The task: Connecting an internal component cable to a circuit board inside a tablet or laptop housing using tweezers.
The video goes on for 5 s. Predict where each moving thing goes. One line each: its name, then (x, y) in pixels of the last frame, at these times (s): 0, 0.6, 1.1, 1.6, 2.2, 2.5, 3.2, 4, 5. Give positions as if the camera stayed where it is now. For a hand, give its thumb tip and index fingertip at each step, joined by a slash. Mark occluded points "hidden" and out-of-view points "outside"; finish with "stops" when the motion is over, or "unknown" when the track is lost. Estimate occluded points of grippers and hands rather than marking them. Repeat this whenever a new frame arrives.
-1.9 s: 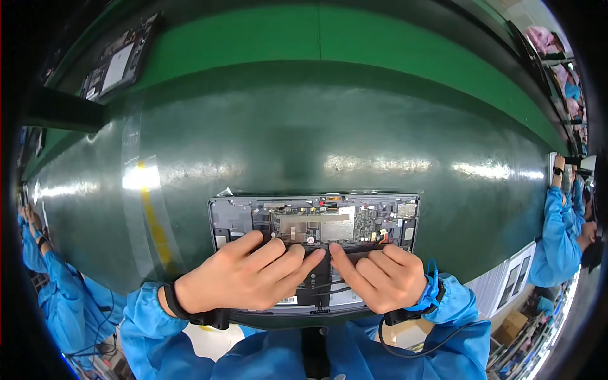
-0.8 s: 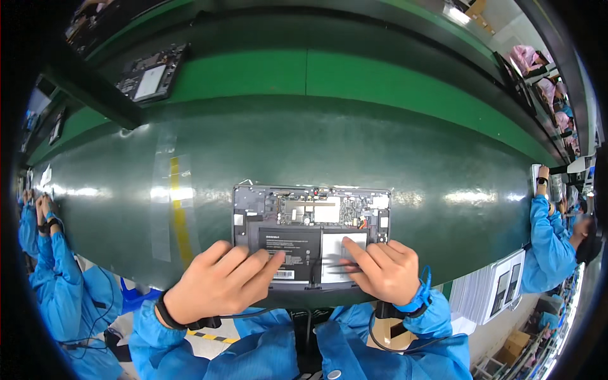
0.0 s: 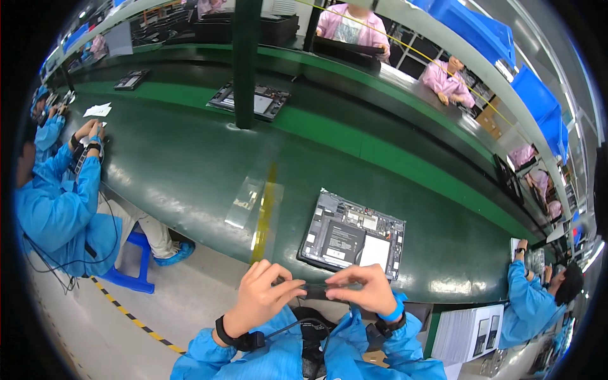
black tweezers: (315, 290) (292, 180) (291, 179) (288, 184) (290, 181) (286, 180) (339, 175) (400, 248) (385, 248)
left hand: (301, 294)/(302, 283) (278, 217)/(271, 183) stops
right hand: (331, 293)/(328, 280) (289, 178)/(290, 177) (287, 180)/(288, 178) (284, 186)/(285, 184) (287, 183)/(287, 180) (283, 184)/(285, 181) (327, 177)/(325, 175) (395, 241)/(402, 244) (381, 243)/(391, 245)

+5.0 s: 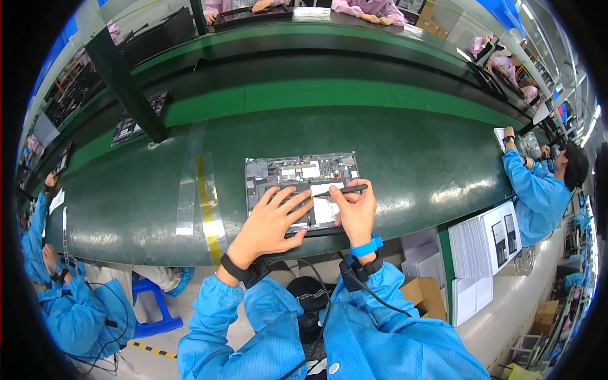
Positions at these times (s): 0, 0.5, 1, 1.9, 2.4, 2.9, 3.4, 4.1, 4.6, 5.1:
black tweezers: (341, 191) (342, 193) (334, 171) (222, 174) (219, 173) (218, 176) (230, 166) (355, 143) (342, 145) (331, 149)
small yellow tape piece: hidden hidden hidden hidden hidden hidden hidden (339, 162) (336, 175) (330, 179)
left hand: (302, 232)/(312, 203) (302, 234)/(312, 204) (310, 234)/(317, 206) (211, 217)/(206, 191) unknown
right hand: (334, 188)/(348, 185) (335, 189)/(350, 188) (327, 172)/(329, 164) (216, 179)/(219, 176) (216, 175)/(217, 173) (214, 180)/(216, 176) (225, 168)/(227, 164) (353, 143)/(350, 130) (341, 146)/(336, 137) (328, 149)/(325, 139)

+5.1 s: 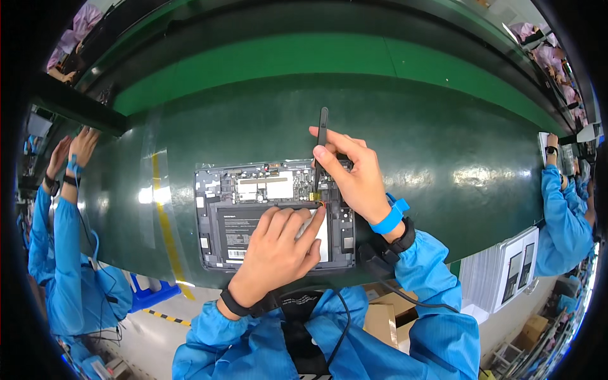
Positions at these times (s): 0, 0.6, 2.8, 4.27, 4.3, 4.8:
black tweezers: (320, 150) (316, 151) (357, 191) stops
right hand: (316, 152)/(315, 132) (312, 156)/(308, 139) (349, 197)/(345, 190) stops

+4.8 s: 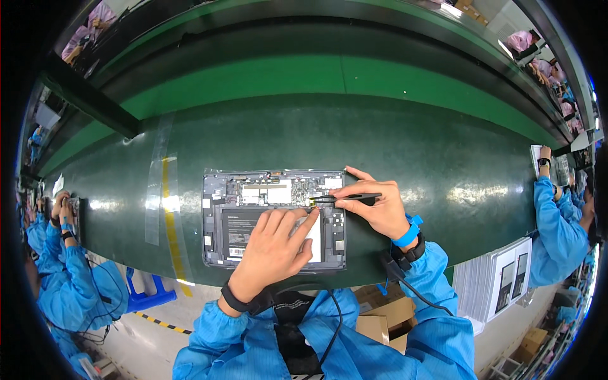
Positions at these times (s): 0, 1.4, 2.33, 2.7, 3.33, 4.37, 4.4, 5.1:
open tablet housing with battery and circuit board: (275, 220) (275, 220) (269, 218) (272, 221) (272, 221) (273, 216) (273, 216) (288, 63)
black tweezers: (347, 198) (384, 165) (346, 186) (302, 244) (298, 246) (369, 223) (369, 223) (357, 51)
left hand: (304, 241)/(317, 210) (319, 200)/(313, 178) (244, 180)/(253, 163) (215, 151)/(235, 143) (217, 143)/(237, 136) (182, 228)/(204, 220) (184, 228)/(205, 220) (221, 53)/(241, 66)
right hand: (342, 202)/(338, 195) (379, 162)/(378, 154) (327, 176)/(326, 170) (310, 229)/(289, 213) (313, 232)/(287, 213) (349, 230)/(339, 210) (348, 230)/(339, 209) (344, 55)/(346, 61)

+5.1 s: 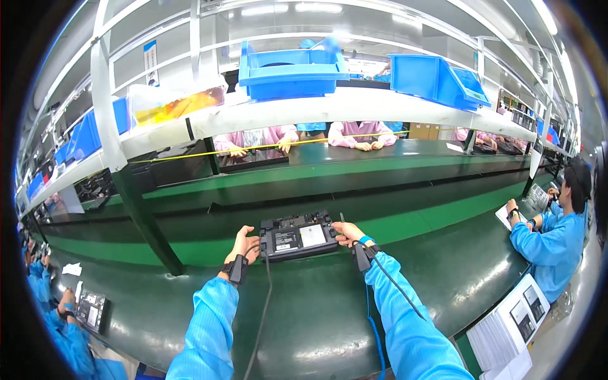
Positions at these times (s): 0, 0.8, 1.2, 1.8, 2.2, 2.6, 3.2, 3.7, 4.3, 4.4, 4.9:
open tablet housing with battery and circuit board: (298, 236) (277, 237) stops
black tweezers: (342, 219) (346, 257) (322, 274) (321, 275) (322, 274) (314, 270) (323, 262) (308, 261) (310, 261) (306, 259) (307, 265)
left hand: (252, 227)/(265, 237) (261, 257)/(284, 254) (302, 274)/(306, 277) (315, 281)/(316, 285) (315, 279)/(317, 284) (308, 280)/(312, 281) (304, 264)/(315, 272) (305, 271)/(307, 274) (305, 271)/(306, 275) (299, 271)/(302, 275) (302, 272)/(312, 271)
right hand: (334, 224)/(336, 228) (356, 243)/(339, 245) (315, 268)/(316, 276) (315, 275)/(319, 276) (318, 273)/(319, 276) (315, 274)/(312, 264) (324, 260)/(326, 265) (305, 265)/(306, 269) (307, 268)/(306, 270) (303, 266)/(302, 268) (308, 268)/(304, 263)

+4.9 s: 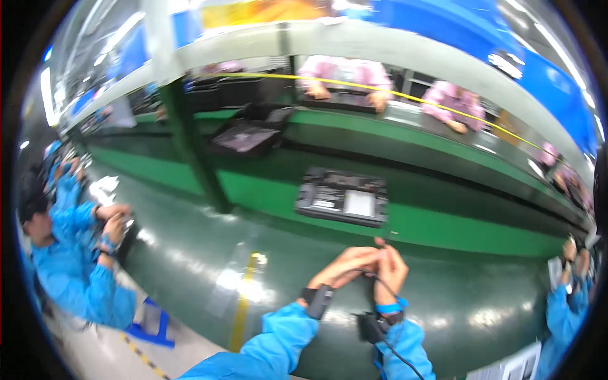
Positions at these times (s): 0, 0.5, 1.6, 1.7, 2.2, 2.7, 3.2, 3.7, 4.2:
black tweezers: (382, 247) (385, 243) (381, 239) (381, 238) (396, 248) (399, 247) (396, 248) (371, 245) (343, 241)
left hand: (375, 256)/(384, 256) (381, 247)/(386, 254) (383, 246)/(391, 241) (383, 246)/(392, 239) (380, 239)/(393, 239) (395, 255)/(399, 245) (389, 246)/(398, 249) (380, 244)/(364, 253) (359, 234)/(346, 246)
right hand: (382, 251)/(378, 243) (397, 248)/(382, 244) (392, 248)/(387, 242) (395, 247)/(391, 242) (416, 246)/(414, 242) (405, 246)/(403, 241) (412, 246)/(401, 247) (398, 247)/(389, 248) (359, 269)/(365, 271)

